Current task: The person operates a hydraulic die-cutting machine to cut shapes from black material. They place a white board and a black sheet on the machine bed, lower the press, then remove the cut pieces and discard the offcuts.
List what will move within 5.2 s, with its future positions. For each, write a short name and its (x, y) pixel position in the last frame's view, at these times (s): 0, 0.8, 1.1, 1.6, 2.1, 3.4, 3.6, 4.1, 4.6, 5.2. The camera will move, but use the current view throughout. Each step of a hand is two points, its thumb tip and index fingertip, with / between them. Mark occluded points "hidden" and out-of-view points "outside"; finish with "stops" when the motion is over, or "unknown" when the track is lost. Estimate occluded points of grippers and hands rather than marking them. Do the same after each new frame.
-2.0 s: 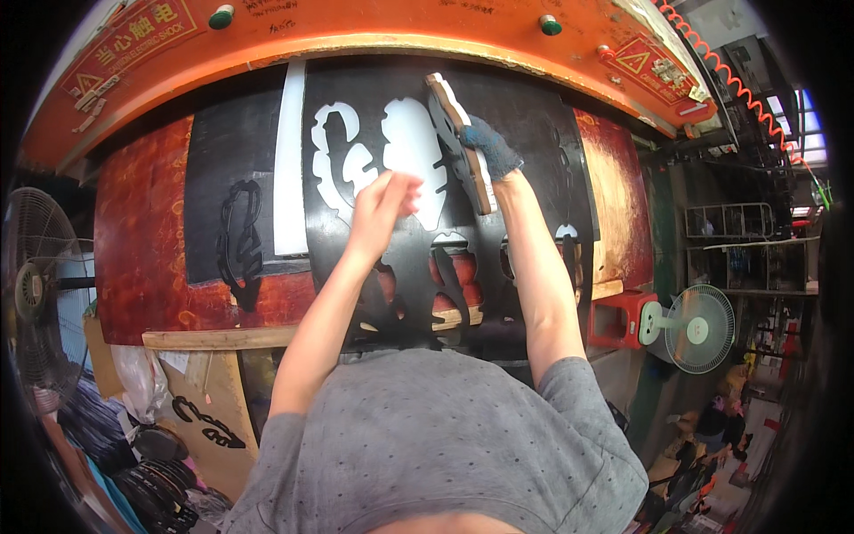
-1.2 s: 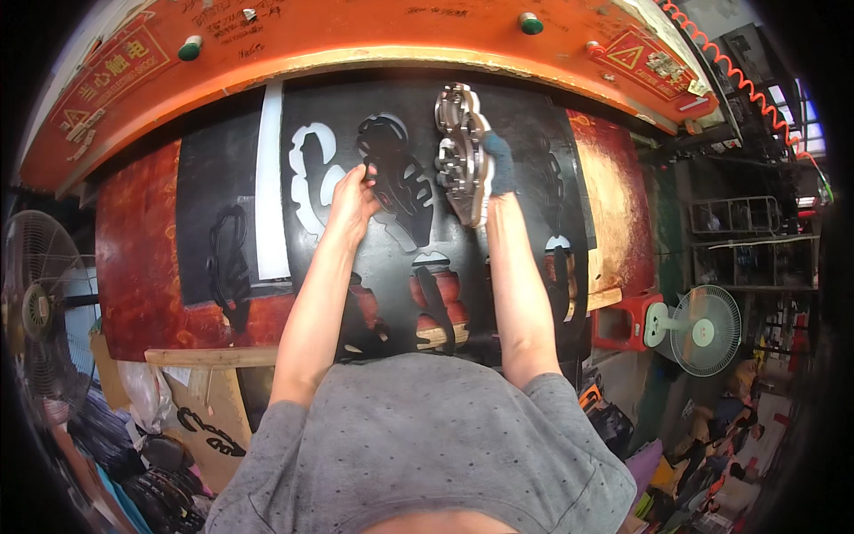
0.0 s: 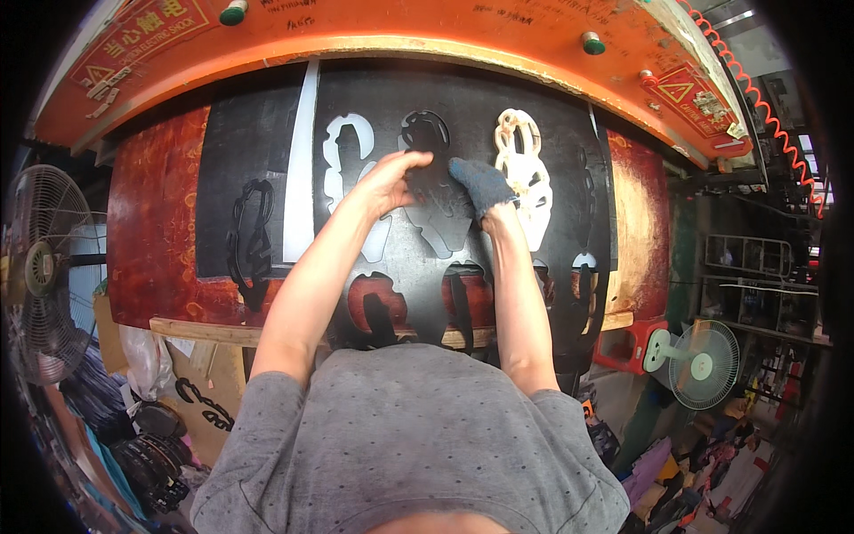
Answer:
black cut-out shoe upper: (434, 174) (435, 159) (438, 187) (447, 173) (329, 186) (244, 245) stops
black cut-out shoe upper: hidden hidden hidden hidden (406, 201) (425, 179) (418, 185) (417, 174) (420, 175) (359, 283)
left hand: (426, 152)/(425, 153) (424, 129)/(428, 133) (428, 130)/(428, 150) (421, 145)/(426, 145) (341, 205)/(350, 202) (426, 149)/(426, 165) (424, 148)/(415, 164) (417, 155)/(416, 176) (412, 149)/(401, 162) (365, 209)/(353, 232)
right hand: (455, 168)/(456, 170) (445, 127)/(450, 138) (451, 156)/(456, 164) (436, 134)/(437, 128) (434, 116)/(441, 122) (466, 148)/(435, 155) (446, 144)/(430, 156) (419, 175)/(420, 173) (431, 176)/(425, 170) (447, 154)/(455, 161)

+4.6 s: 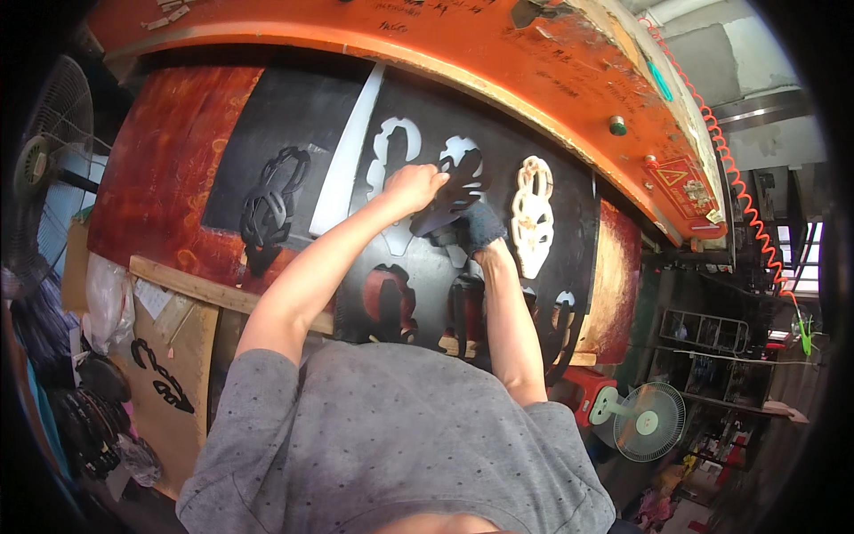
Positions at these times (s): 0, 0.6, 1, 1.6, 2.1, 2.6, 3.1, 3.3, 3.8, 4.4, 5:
shoe-shaped cutting die: (532, 215) (532, 215) (532, 215) (512, 197) (510, 213) (511, 260) (511, 260) (511, 260) (511, 260) (511, 260) (511, 196)
red wooden sliding machine bed: (376, 224) (376, 224) (376, 224) (385, 228) (373, 216) (419, 220) (403, 236) (435, 236) (465, 216) (404, 221) (388, 227)
black cut-out shoe upper: (451, 198) (399, 274) (265, 207) stops
left hand: (448, 173)/(431, 183) (420, 210)/(398, 229) (239, 192)/(224, 174) (346, 306)/(337, 284) (349, 301)/(342, 283) (343, 297)/(326, 280) (341, 296)/(317, 271) (335, 288)/(312, 264) (340, 275)/(315, 244) (339, 305)/(333, 289) (332, 316)/(325, 307)
right hand: (455, 202)/(450, 195) (469, 187)/(473, 195) (496, 213)/(527, 205) (483, 212)/(525, 197) (501, 204)/(536, 190) (615, 254)/(598, 257) (437, 346)/(445, 336) (416, 357)/(419, 348) (423, 372)/(424, 366) (459, 356)/(464, 355) (477, 212)/(523, 190)

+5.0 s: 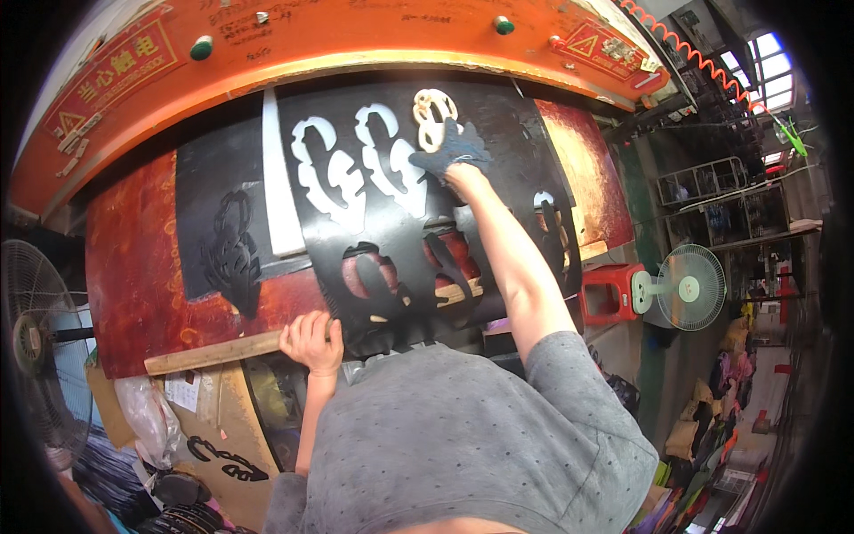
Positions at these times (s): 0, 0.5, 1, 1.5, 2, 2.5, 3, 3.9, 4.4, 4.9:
shoe-shaped cutting die: (435, 128) (513, 130) (527, 138) (528, 132) (532, 150) stops
red wooden sliding machine bed: (354, 220) (365, 222) (379, 218) stops
black cut-out shoe upper: hidden (449, 149) (449, 149) (436, 151) (441, 127) (437, 132) (434, 118) (435, 125) (449, 143) (446, 144)
left hand: (336, 320)/(326, 316) (324, 318)/(313, 311) (425, 141)/(406, 125) (428, 112)/(416, 111) (419, 116)/(416, 110) (377, 82)/(391, 89) (408, 122)/(403, 119) (405, 122)/(406, 121) (405, 134)/(398, 131) (455, 120)/(441, 147)
right hand: (416, 161)/(449, 121) (531, 115)/(506, 100) (515, 159)/(528, 121) (508, 149)/(523, 120) (443, 113)/(442, 114) (484, 136)/(476, 142) (437, 127)/(437, 125) (414, 135)/(411, 140) (462, 152)/(461, 144) (455, 156)/(462, 138)

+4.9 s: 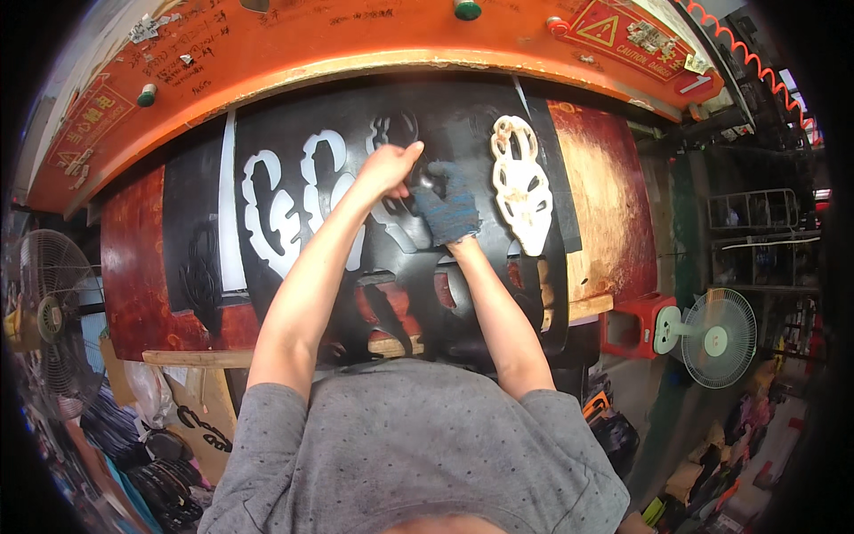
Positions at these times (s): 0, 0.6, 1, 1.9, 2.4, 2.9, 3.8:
shoe-shaped cutting die: (522, 183) (522, 183) (522, 183) (522, 183) (522, 183) (513, 167) (524, 150)
black cut-out shoe upper: (400, 180) (405, 182) (320, 252) (199, 277) (211, 262) (201, 267) (214, 266)
left hand: (423, 145)/(410, 175) (420, 181)/(427, 174) (315, 226)/(327, 226) (208, 278)/(206, 261) (230, 288)/(203, 269) (235, 299)/(214, 280) (216, 283)/(196, 285)
right hand: (419, 191)/(431, 167) (431, 140)/(431, 125) (419, 151)/(413, 151) (205, 215)/(200, 208) (212, 223)/(220, 223) (473, 189)/(513, 166) (498, 172)/(521, 134)

